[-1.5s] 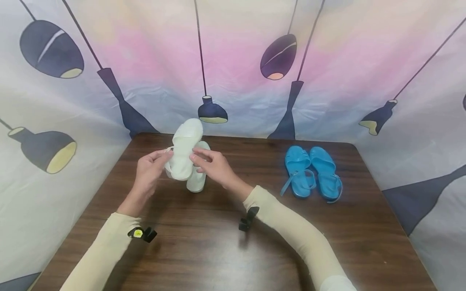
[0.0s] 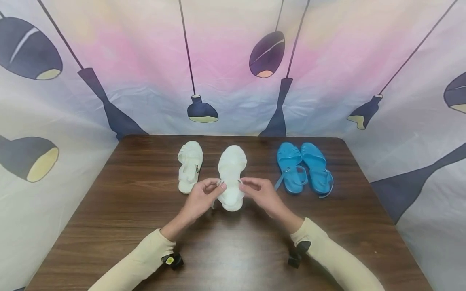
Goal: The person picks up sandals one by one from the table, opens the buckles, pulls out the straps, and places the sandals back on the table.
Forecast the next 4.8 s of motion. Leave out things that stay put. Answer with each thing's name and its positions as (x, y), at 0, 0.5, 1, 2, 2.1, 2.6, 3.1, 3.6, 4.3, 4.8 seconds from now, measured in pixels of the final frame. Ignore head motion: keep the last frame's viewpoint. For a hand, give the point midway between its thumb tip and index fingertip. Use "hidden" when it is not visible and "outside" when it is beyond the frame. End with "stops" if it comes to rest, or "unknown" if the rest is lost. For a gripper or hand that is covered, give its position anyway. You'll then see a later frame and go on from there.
white sandal: (232, 178) (238, 190) (239, 196) stops
left hand: (219, 184) (225, 195) (226, 200) (220, 207) (219, 208) (220, 212) (219, 207) stops
right hand: (233, 184) (239, 195) (241, 201) (223, 200) (222, 202) (225, 206) (222, 204) stops

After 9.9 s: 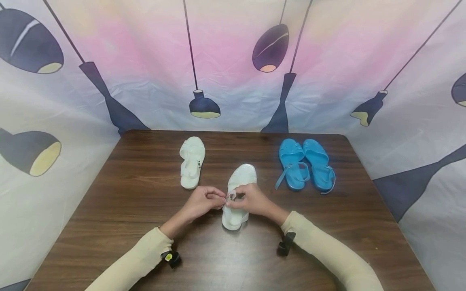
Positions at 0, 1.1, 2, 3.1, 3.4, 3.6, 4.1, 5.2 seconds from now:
left hand: (220, 199) (216, 192) (205, 209) (227, 201) stops
right hand: (222, 204) (222, 204) (225, 199) (227, 199) (227, 201) (228, 201) (235, 199) (229, 199)

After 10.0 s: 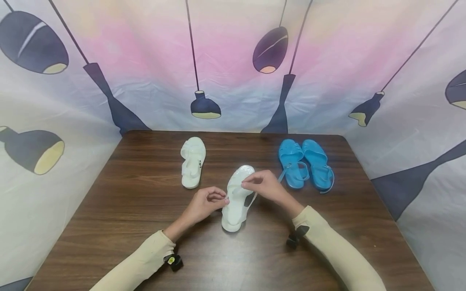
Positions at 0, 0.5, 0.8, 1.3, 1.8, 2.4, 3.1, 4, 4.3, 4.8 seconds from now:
white sandal: (237, 198) (238, 198) (238, 198) (238, 198) (238, 198) (238, 197) (236, 185) (224, 165) (210, 155) (189, 149)
left hand: (222, 200) (222, 199) (221, 198) (221, 200) (224, 202) (224, 201) (221, 192) (206, 171) (192, 163) (171, 155)
right hand: (236, 185) (233, 180) (243, 182) (240, 206) (236, 209) (237, 206) (238, 194) (229, 176) (226, 170) (212, 162)

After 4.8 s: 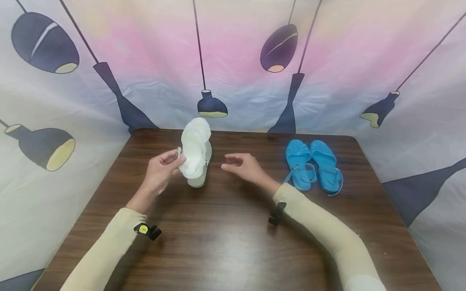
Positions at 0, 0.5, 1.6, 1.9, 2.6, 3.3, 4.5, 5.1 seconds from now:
white sandal: (194, 149) (176, 148) (172, 160) stops
left hand: (177, 154) (161, 155) (155, 164) (154, 163) (157, 163) (165, 151) (249, 161) (277, 163)
right hand: (217, 162) (201, 160) (197, 165) (197, 165) (197, 165) (211, 158) (286, 156) (306, 160)

